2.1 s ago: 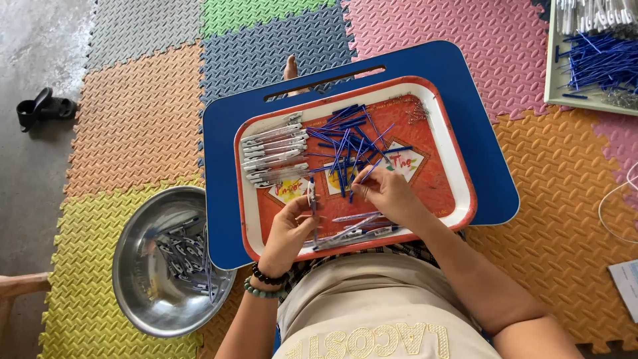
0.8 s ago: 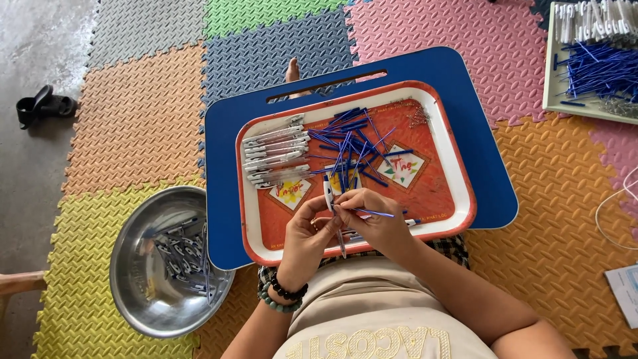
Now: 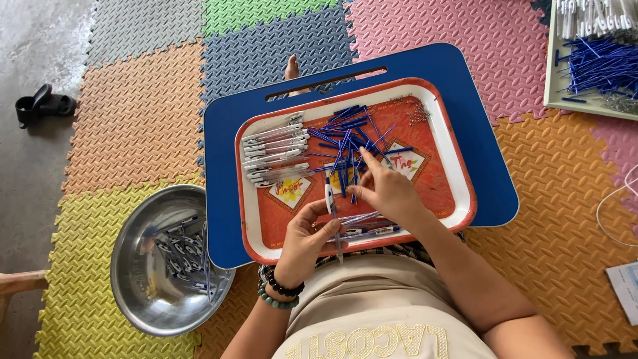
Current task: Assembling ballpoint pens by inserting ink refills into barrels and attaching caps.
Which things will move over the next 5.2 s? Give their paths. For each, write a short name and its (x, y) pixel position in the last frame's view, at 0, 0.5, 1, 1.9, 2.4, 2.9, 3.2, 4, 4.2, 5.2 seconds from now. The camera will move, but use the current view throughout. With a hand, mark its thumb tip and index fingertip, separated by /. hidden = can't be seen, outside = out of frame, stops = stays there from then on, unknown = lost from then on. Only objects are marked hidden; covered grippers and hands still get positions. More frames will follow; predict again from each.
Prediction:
blue ink refill: (355, 179) (354, 186) (357, 179) (340, 193) (367, 171) (438, 97) (439, 95) (422, 146) (420, 152) (374, 218)
clear pen barrel with white clip: (334, 221) (346, 232) (338, 236) (315, 244) (295, 210) (278, 192) stops
clear pen barrel with white clip: (354, 221) (354, 221) (354, 221) (354, 221) (354, 221) (354, 221) (354, 221) (352, 221) (347, 213) (337, 217)
left hand: (336, 220)/(332, 203) (347, 233)/(349, 214) (333, 225)/(337, 209) (314, 221)/(323, 215) (289, 197)/(288, 195) (280, 189)/(269, 184) (303, 224)/(302, 220) (327, 235)/(324, 226) (323, 222)/(321, 213) (320, 198)/(328, 182)
right hand: (351, 189)/(362, 150) (356, 166)/(350, 175) (358, 156)/(346, 164) (353, 179)/(337, 178) (379, 160)/(370, 159) (435, 94)/(432, 97) (439, 90)/(435, 94) (421, 144)/(412, 149) (405, 156)/(409, 153) (336, 217)/(346, 214)

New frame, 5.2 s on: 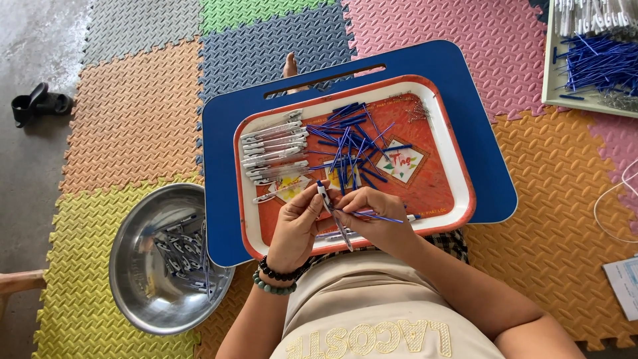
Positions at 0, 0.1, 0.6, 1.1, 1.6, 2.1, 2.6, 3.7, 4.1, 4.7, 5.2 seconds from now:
blue ink refill: (373, 216) (371, 220) (368, 224) (378, 188) (338, 182) (362, 172) (360, 181) (352, 203) (348, 206) (435, 105) (425, 128)
clear pen barrel with white clip: (335, 215) (335, 216) (335, 213) (331, 217) (337, 230) (331, 245) (329, 246) (322, 235) (309, 245) (269, 181) (275, 184)
left hand: (318, 196)/(326, 181) (319, 197)/(327, 183) (325, 200)/(328, 184) (317, 192)/(324, 181) (328, 202)/(335, 195) (332, 216)/(339, 208) (326, 213)/(333, 202) (321, 205)/(329, 199) (307, 208)/(317, 199) (293, 183)/(296, 179) (357, 213)/(362, 209)
right hand: (334, 216)/(345, 213) (334, 216)/(343, 214) (337, 216)/(345, 217) (349, 194)/(355, 190) (330, 191)/(333, 193) (387, 134)/(379, 136) (378, 139)/(372, 145) (346, 180)/(342, 193) (344, 184)/(331, 195) (449, 82)/(430, 80) (439, 105)/(410, 115)

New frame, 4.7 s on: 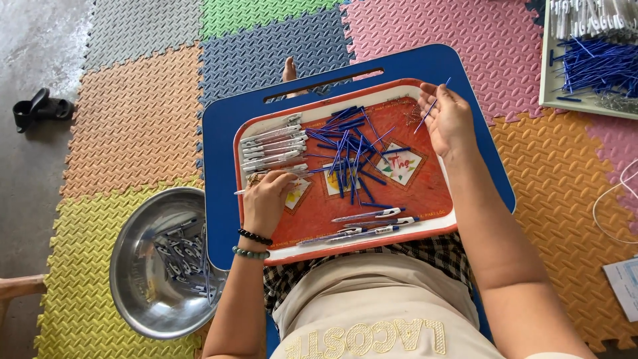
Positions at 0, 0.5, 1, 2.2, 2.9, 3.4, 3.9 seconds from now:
blue ink refill: (432, 106) (422, 129) (405, 139) (360, 194) (393, 166) (392, 166) (376, 202)
clear pen barrel with white clip: (368, 215) (370, 214) (339, 196) (334, 206) stops
left hand: (293, 184)/(295, 180) (356, 213)/(361, 209) (337, 201)/(341, 185) (332, 209)/(330, 187) stops
right hand: (446, 83)/(426, 81) (436, 106)/(407, 115) (395, 140)/(388, 140) (339, 194)/(333, 184) (368, 188)/(368, 181) (365, 185)/(370, 144) (340, 203)/(346, 200)

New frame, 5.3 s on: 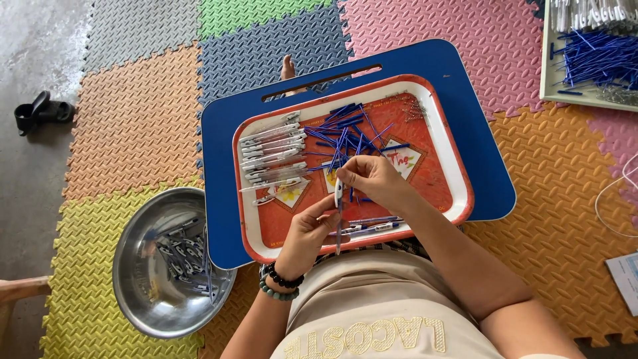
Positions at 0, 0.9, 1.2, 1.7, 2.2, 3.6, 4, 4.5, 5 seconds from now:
blue ink refill: hidden (353, 176) (349, 181) (342, 190) (344, 190) hidden hidden (408, 152) (366, 188)
clear pen barrel with white clip: (338, 214) (331, 230) (331, 227) (314, 227) (307, 228) (279, 188) (281, 193) stops
clear pen barrel with white clip: (379, 220) (379, 220) (379, 220) (379, 220) (379, 220) (379, 220) (384, 220) (336, 190) (332, 216)
left hand: (337, 215)/(338, 193) (332, 227)/(332, 197) (331, 222)/(331, 194) (317, 211)/(328, 208) (305, 211)/(314, 199) (298, 192)/(295, 169) (374, 223)/(382, 217) (333, 206)/(337, 189) (330, 222)/(327, 193)
right hand: (338, 172)/(341, 181) (359, 158)/(359, 159) (338, 175)/(335, 181) (348, 169)/(345, 179) (347, 174)/(344, 183) unknown

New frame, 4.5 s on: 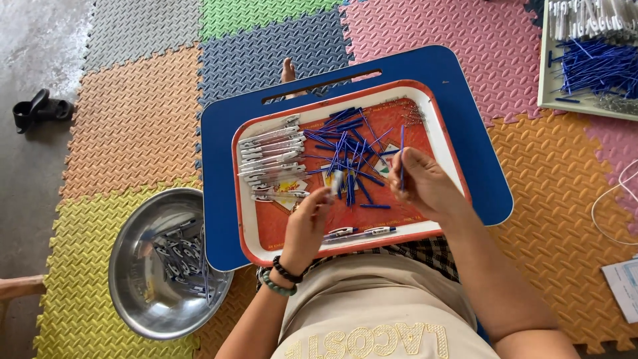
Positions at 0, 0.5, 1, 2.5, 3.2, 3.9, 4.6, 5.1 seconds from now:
blue ink refill: (402, 158) (361, 193) (363, 204) (340, 182) (360, 180) (412, 129) (345, 184) (338, 205)
clear pen barrel with white clip: (332, 194) (328, 220) (329, 219) (335, 229) (334, 236) (330, 230) (328, 223) (306, 221)
left hand: (329, 210)/(332, 193) (326, 226)/(323, 198) (326, 228)/(321, 201) (335, 235)/(334, 206) (336, 239)/(336, 207) (335, 229)/(332, 214) (331, 223)/(330, 207) (304, 211)/(313, 209)
right hand: (405, 150)/(394, 168) (339, 208)/(342, 201) (331, 212)/(339, 207) (332, 184)/(338, 193) (378, 136)/(373, 144) (396, 119)/(401, 122) (343, 172)/(336, 184) (339, 192)/(326, 198)

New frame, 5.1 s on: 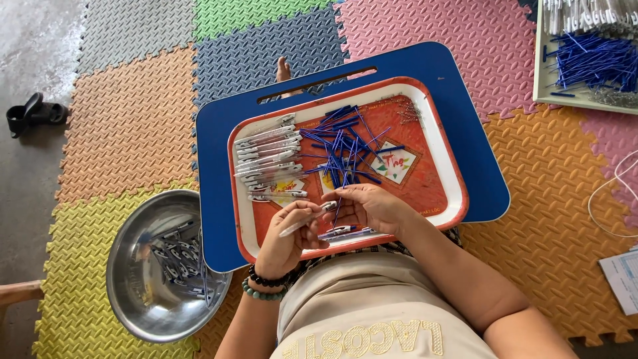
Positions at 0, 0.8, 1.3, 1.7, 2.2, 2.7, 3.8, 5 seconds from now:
blue ink refill: (339, 202) (418, 112) (402, 149) (385, 167) (359, 191) (363, 212) (371, 174) (347, 174)
clear pen barrel with white clip: (307, 219) (269, 185) (274, 188) stops
clear pen barrel with white clip: (327, 234) (327, 234) (325, 234) (317, 223) (327, 218) (329, 215) (333, 220) (334, 238)
left hand: (306, 209)/(314, 207) (273, 188)/(277, 182) (324, 237)/(326, 226) (319, 229)/(322, 218) (326, 216)/(329, 195) (328, 217)/(330, 194) (332, 220)/(330, 197) (334, 233)/(337, 212)
right hand: (340, 190)/(327, 196) (429, 97)/(412, 91) (416, 128)/(394, 143) (389, 153)/(377, 173) (337, 206)/(342, 199) (331, 213)/(339, 212) (360, 196)/(360, 144) (362, 146)/(360, 147)

